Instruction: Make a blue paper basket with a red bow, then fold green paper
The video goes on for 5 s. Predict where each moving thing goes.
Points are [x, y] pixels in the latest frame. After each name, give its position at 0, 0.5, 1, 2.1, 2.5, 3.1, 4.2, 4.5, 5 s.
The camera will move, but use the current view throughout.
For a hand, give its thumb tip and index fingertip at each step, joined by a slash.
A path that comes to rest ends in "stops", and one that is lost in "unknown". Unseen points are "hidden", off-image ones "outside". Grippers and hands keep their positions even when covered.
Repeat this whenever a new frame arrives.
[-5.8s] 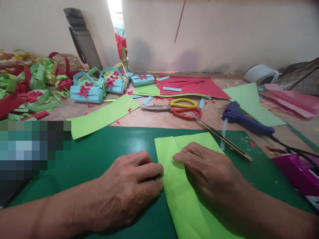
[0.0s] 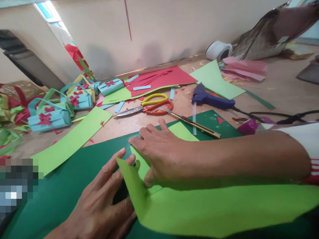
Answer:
large creased lime green paper sheet: [204, 198] [201, 194] [193, 189] [182, 177] [177, 191] [184, 197] [174, 207] [174, 211] [170, 211]
right hand: [144, 184]/[132, 147] [144, 186]/[131, 144] [147, 181]/[131, 142] [157, 135]/[140, 122] unknown

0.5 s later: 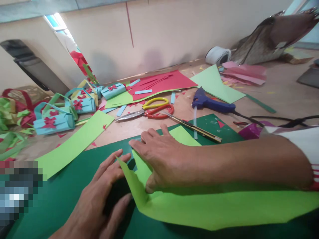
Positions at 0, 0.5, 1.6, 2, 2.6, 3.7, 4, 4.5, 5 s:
large creased lime green paper sheet: [202, 199] [194, 194] [183, 181] [178, 196] [185, 202] [175, 213] [176, 216] [171, 216] [165, 215]
left hand: [126, 191]/[133, 164] [133, 180]/[144, 189] [136, 186]/[151, 190] [129, 195]/[141, 203] [149, 170]/[151, 169] [155, 193]/[167, 177] [140, 180]/[163, 195] [127, 188]/[169, 198] [129, 185]/[169, 193]
right hand: [145, 190]/[132, 148] [148, 185]/[132, 146] [158, 139]/[141, 126] unknown

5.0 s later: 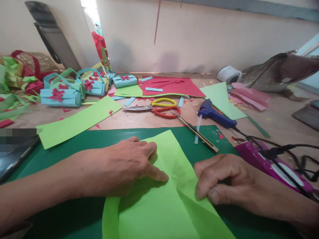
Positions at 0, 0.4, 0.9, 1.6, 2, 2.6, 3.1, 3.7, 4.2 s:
large creased lime green paper sheet: [162, 201] [166, 203] [164, 204] [161, 199] [157, 195] [152, 195] [145, 197] [148, 194] [153, 195]
left hand: [131, 169]/[166, 185] [133, 169]/[167, 182] [133, 170]/[164, 183] [133, 171]/[163, 182] [136, 173]/[161, 183] [140, 174]/[149, 185] [144, 166]/[137, 172] [146, 162]/[144, 171] [147, 162]/[145, 170]
right hand: [201, 197]/[200, 205] [195, 165]/[179, 165] [182, 167]/[174, 172] [189, 182]/[170, 156] [186, 185]/[166, 163] [186, 179]/[167, 179] [176, 184]/[158, 185] [171, 165]/[161, 164] [170, 165]/[162, 166]

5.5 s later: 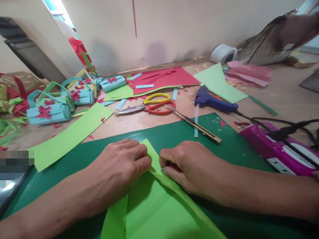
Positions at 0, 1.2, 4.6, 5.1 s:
large creased lime green paper sheet: [159, 202] [176, 227] [174, 210] [172, 208]
right hand: [167, 167]/[172, 172] [169, 173]/[168, 178] [161, 155]/[171, 161] [167, 151]/[170, 163]

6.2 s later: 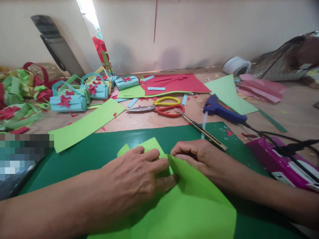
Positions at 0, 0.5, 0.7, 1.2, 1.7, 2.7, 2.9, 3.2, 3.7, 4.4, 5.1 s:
large creased lime green paper sheet: [174, 202] [175, 203] [172, 201] [168, 201] [163, 199] [158, 208] [156, 207] [158, 198] [159, 190] [154, 207] [160, 211]
left hand: [155, 189]/[169, 187] [157, 190]/[169, 187] [153, 186]/[165, 184] [144, 175]/[154, 173] [127, 152]/[141, 154] [130, 171]/[122, 178] [132, 170]/[124, 177] [134, 166]/[126, 164] [136, 169]/[125, 160] [132, 141]/[131, 149] [156, 193]/[156, 169]
right hand: [175, 156]/[176, 168] [174, 161]/[175, 170] [175, 161]/[176, 171] [175, 163]/[177, 174] [175, 163]/[172, 169] [165, 158]/[171, 164] [163, 159]/[167, 165] [158, 163]/[163, 161] [156, 167]/[161, 158] [173, 166]/[182, 170] [175, 165]/[183, 172]

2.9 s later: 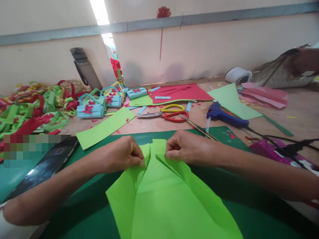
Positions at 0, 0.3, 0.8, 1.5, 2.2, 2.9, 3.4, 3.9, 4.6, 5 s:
large creased lime green paper sheet: [165, 196] [167, 190] [168, 184] [164, 193] [169, 195] [170, 180] [171, 192] [163, 193] [159, 192] [165, 200]
blue hot glue gun: [224, 116] [224, 116] [224, 116] [224, 116] [224, 116] [216, 105] [210, 110] [233, 74] [206, 120] [194, 129]
left hand: [144, 164]/[138, 170] [145, 162]/[139, 161] [147, 166]/[137, 158] [146, 137]/[143, 147] [166, 174]/[165, 161] [160, 147]/[166, 150] [144, 147]/[161, 146] [147, 152]/[144, 162] [144, 165]/[138, 164] [142, 163]/[138, 166]
right hand: [171, 157]/[175, 162] [166, 160]/[171, 159] [165, 164]/[169, 157] [179, 162]/[187, 165] [181, 160]/[188, 166] [208, 115]/[213, 110] [218, 116]/[222, 109] [259, 80]/[253, 70] [208, 146]/[207, 147] unknown

